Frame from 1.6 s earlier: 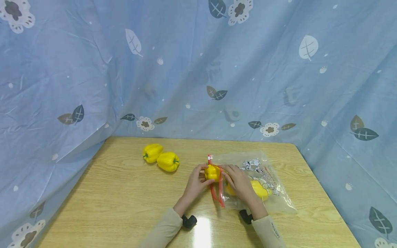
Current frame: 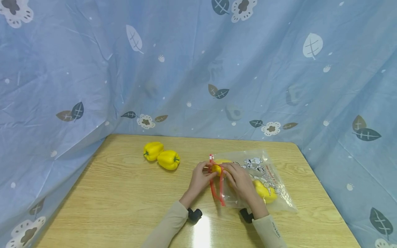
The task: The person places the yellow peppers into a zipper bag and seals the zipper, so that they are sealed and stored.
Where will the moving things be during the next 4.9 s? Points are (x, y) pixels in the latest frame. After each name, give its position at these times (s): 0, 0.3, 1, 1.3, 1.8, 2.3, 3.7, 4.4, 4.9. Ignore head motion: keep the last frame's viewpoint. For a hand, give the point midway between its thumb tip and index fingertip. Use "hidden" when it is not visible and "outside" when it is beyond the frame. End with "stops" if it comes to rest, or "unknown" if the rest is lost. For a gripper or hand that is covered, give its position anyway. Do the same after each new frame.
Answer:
yellow bell pepper: (169, 160) (169, 160) (169, 160) (169, 160) (169, 160) (169, 160) (171, 161) (183, 164) (195, 173)
left hand: (217, 170) (216, 173) (212, 175) (213, 174) (206, 172) (185, 161) (168, 162) (179, 165) (192, 173)

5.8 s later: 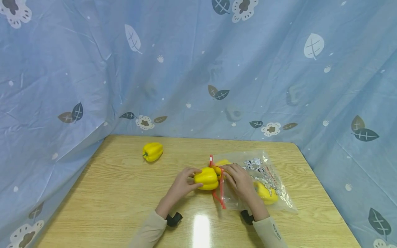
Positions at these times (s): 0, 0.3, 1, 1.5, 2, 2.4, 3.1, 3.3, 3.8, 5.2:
yellow bell pepper: (207, 179) (211, 180) (223, 191) (227, 192) (230, 193) stops
left hand: (204, 180) (209, 181) (218, 188) (220, 189) (221, 190) (209, 180) (180, 164) (172, 160) (154, 155) (153, 157)

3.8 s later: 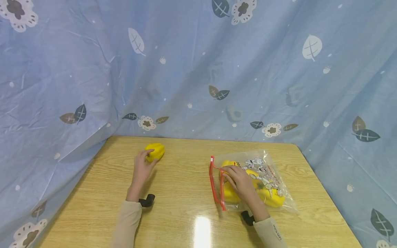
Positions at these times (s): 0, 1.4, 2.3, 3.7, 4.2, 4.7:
yellow bell pepper: (155, 152) (157, 155) (178, 164) (210, 175) (214, 174) (216, 175)
left hand: (155, 156) (154, 157) (175, 166) (209, 176) (213, 176) (213, 175)

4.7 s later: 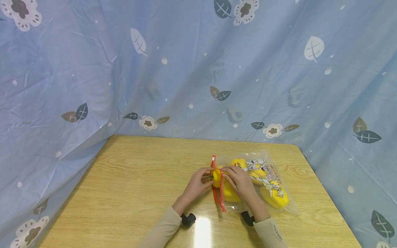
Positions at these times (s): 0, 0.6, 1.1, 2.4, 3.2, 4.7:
yellow bell pepper: (218, 178) (218, 177) (221, 177) (231, 179) stops
left hand: (215, 177) (213, 180) (218, 182) (210, 170) (212, 160) (215, 158)
right hand: (222, 174) (223, 174) (222, 174) (220, 174) (222, 161) (216, 157)

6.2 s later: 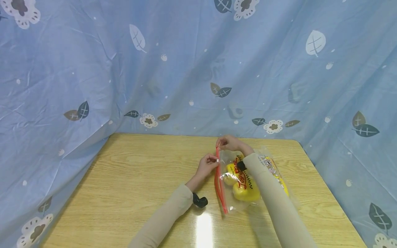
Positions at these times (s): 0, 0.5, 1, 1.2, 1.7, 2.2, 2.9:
left hand: (219, 162) (220, 168) (222, 175) (223, 179) (225, 193) (225, 188) (224, 192)
right hand: (219, 149) (220, 147) (222, 147) (223, 146) (224, 144) stops

